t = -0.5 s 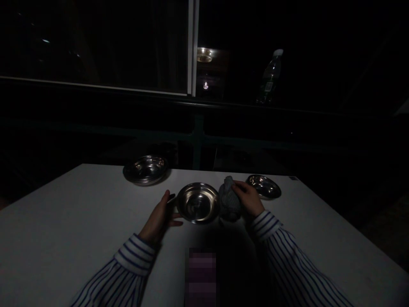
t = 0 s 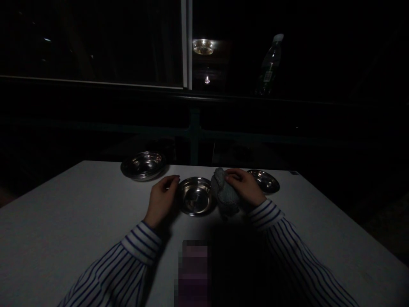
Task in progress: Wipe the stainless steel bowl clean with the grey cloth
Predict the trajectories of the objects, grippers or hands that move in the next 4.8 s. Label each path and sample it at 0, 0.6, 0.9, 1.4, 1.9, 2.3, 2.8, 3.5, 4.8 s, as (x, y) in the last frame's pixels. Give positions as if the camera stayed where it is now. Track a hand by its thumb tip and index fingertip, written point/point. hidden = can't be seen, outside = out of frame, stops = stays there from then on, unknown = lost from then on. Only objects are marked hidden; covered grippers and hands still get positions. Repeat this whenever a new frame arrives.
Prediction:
grey cloth: (224, 192) (226, 186) (224, 188) (229, 189) (217, 183) (222, 184) (233, 190) (246, 175) (221, 195)
left hand: (181, 179)/(181, 178) (225, 177)/(218, 178) (232, 186)/(222, 182) (219, 171)/(214, 166) (211, 166)/(212, 170) (218, 165)/(220, 167) (219, 177)/(215, 167) (241, 202)/(237, 175) (222, 169)/(222, 171)
right hand: (225, 177)/(223, 175) (235, 168)/(230, 163) (229, 177)/(226, 166) (242, 172)/(234, 166) (226, 197)/(222, 173) (226, 181)/(217, 174) (250, 162)/(241, 163) (269, 153)/(262, 156) (243, 177)/(236, 180)

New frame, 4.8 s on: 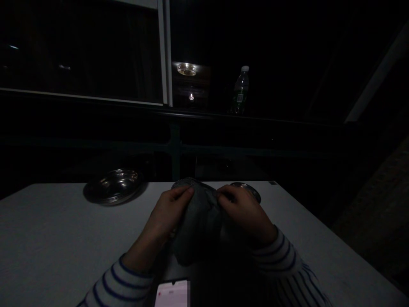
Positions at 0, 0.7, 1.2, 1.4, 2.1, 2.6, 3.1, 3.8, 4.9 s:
grey cloth: (197, 219) (198, 205) (201, 203) (205, 208) (218, 221) (202, 225) (206, 219) (208, 220) (197, 213)
left hand: (197, 190)/(199, 191) (168, 187)/(166, 178) (165, 186)/(167, 191) (173, 202)/(176, 193) (206, 223)/(213, 224) (204, 202)/(204, 202) (202, 217)/(197, 190) (193, 215)/(192, 219) (192, 190)/(194, 190)
right hand: (220, 196)/(214, 199) (234, 188)/(230, 177) (241, 179)/(236, 180) (240, 175)/(236, 176) (232, 181)/(227, 174) (212, 204)/(210, 191) (212, 201)/(202, 202) (218, 192)/(219, 206) (207, 208)/(202, 199)

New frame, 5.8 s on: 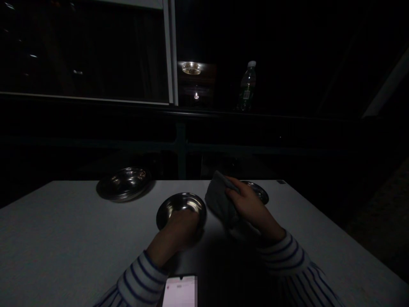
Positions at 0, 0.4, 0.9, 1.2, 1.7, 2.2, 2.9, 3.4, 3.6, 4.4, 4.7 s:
stainless steel bowl: (181, 213) (179, 209) (179, 198) (175, 193) (164, 196) (161, 191) (156, 191) (157, 190) (157, 192) stops
grey cloth: (223, 200) (219, 202) (201, 184) (191, 184) (178, 190) (176, 187) (174, 189) (174, 189) (176, 189) (173, 191) (173, 191)
left hand: (202, 227)/(197, 228) (189, 197)/(187, 212) (180, 179)/(183, 184) (174, 176)/(177, 180) (164, 177)/(168, 181) (162, 178)/(163, 179) (159, 177)/(162, 178) (158, 177)/(161, 177) (164, 180)/(169, 182) (160, 178)/(163, 179) (159, 179)/(163, 181)
right hand: (227, 189)/(218, 177) (225, 188)/(216, 179) (204, 183)/(195, 170) (194, 191)/(185, 174) (175, 209)/(168, 192) (170, 210)/(163, 194) (170, 210)/(161, 198) (170, 210)/(161, 199) (168, 208)/(164, 192) (169, 209)/(164, 194) (169, 211)/(163, 196)

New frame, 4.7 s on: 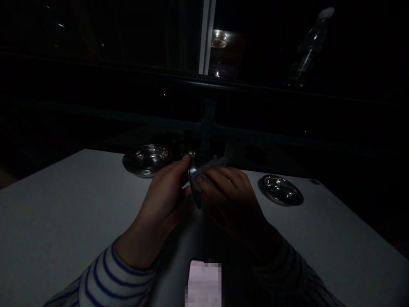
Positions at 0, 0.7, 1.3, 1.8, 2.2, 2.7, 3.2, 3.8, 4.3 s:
left hand: (195, 158)/(198, 161) (200, 159)/(203, 162) (195, 156)/(199, 161) (198, 161)/(202, 163) (194, 159)/(196, 159) (195, 157)/(200, 160) (203, 161)/(206, 164) (201, 160)/(203, 162) (194, 158)/(196, 162)

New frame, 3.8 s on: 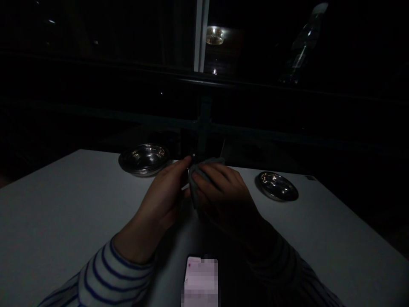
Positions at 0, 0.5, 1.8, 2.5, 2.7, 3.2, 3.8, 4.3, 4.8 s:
stainless steel bowl: (197, 180) (193, 178) (198, 188) (196, 180) (196, 180) (192, 179) (198, 180) (201, 185) (204, 190)
grey cloth: (204, 174) (202, 172) (207, 177) (207, 170) (207, 170) (202, 172) (206, 173) (215, 176) (215, 179)
left hand: (195, 159)/(198, 161) (189, 156)/(191, 161) (198, 159)/(203, 164) (191, 155)/(196, 161) (191, 155)/(195, 162) (187, 157)/(193, 162) (195, 161)/(199, 167) (185, 151)/(200, 172) (185, 149)/(203, 173)
right hand: (197, 192)/(191, 175) (193, 199)/(185, 181) (199, 188)/(196, 168) (195, 192)/(188, 172) (195, 194)/(188, 174) (191, 202)/(182, 184) (189, 202)/(182, 185) (188, 208)/(179, 193) (188, 207)/(181, 189)

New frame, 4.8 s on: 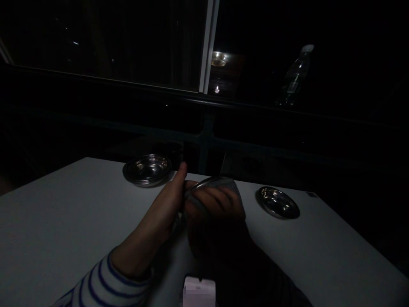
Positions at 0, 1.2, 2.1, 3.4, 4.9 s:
stainless steel bowl: (206, 206) hidden (197, 204) stops
grey cloth: (217, 194) (224, 187) (208, 191) (211, 190) (217, 186)
right hand: (190, 221)/(184, 203) (211, 201)/(205, 184) (202, 223)/(192, 209) (195, 220)/(189, 205) (205, 212)/(200, 194)

